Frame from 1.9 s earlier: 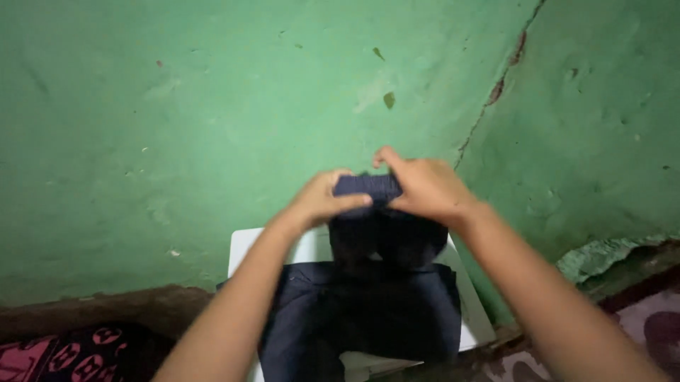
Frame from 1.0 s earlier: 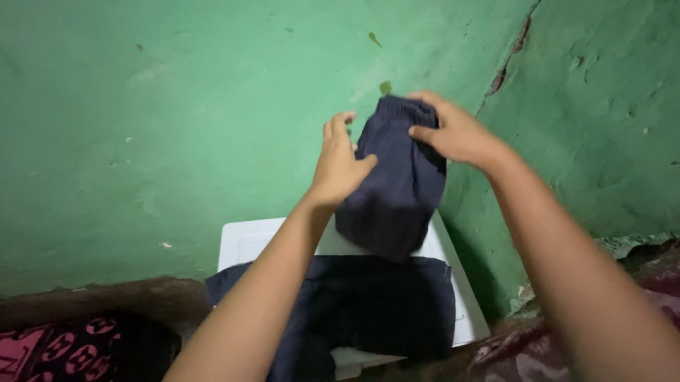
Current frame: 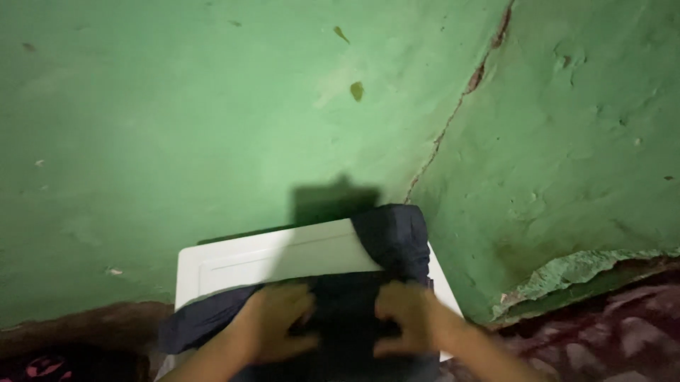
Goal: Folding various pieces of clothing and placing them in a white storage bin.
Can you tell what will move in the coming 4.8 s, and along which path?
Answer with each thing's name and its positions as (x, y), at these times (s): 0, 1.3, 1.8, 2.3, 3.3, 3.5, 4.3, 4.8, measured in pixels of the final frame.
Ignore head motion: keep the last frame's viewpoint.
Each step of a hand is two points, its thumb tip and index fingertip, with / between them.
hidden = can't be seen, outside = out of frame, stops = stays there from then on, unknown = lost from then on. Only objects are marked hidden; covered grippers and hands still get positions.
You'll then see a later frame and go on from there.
navy button-up shirt: (335, 329) (269, 265) (254, 295) (287, 294) (291, 322) (283, 329) (291, 324) (275, 322)
left hand: (310, 344)/(302, 316) (5, 218)/(38, 204) outside (136, 247)/(132, 232) outside outside/(210, 375) (163, 377)/(182, 358) (186, 340)/(188, 331)
right hand: (382, 340)/(388, 310) (454, 115)/(447, 121) (482, 89)/(476, 91) (339, 160)/(347, 138) outside/(270, 362) outside/(227, 347) (413, 338)/(404, 309) (279, 328)/(269, 307)

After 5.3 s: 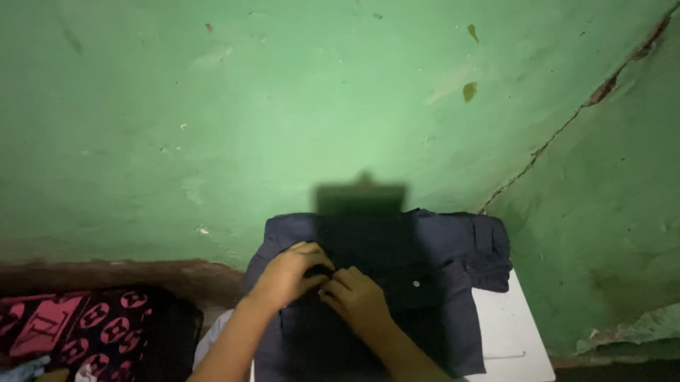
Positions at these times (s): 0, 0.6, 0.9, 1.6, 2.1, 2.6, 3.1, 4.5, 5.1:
navy button-up shirt: (372, 292) (388, 294) (373, 295) (357, 295) stops
left hand: (322, 279)/(329, 268) (334, 290)/(334, 275) (328, 279)/(332, 268) (322, 256)/(322, 251) (325, 264)/(324, 265) (328, 268)/(326, 268) (328, 269)/(326, 270) (325, 271)/(325, 261) (326, 271)/(327, 261)
right hand: (324, 295)/(329, 289) (341, 296)/(347, 291) (339, 291)/(344, 285) (325, 276)/(333, 270) (329, 280)/(334, 275) (327, 280)/(330, 283) stops

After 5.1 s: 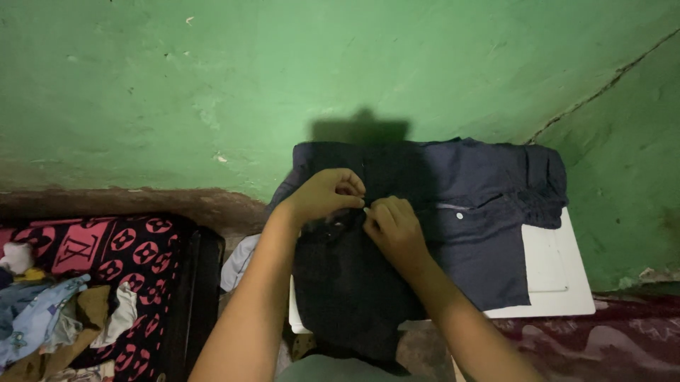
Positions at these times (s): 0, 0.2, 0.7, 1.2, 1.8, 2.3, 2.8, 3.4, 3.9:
right hand: (369, 213)/(375, 216) (369, 215)/(375, 214) (371, 213)/(372, 206) (369, 218)/(370, 206) (364, 217)/(369, 211) (367, 212)/(375, 209) (368, 214)/(379, 212) (368, 213)/(375, 208) (370, 209)/(366, 201)

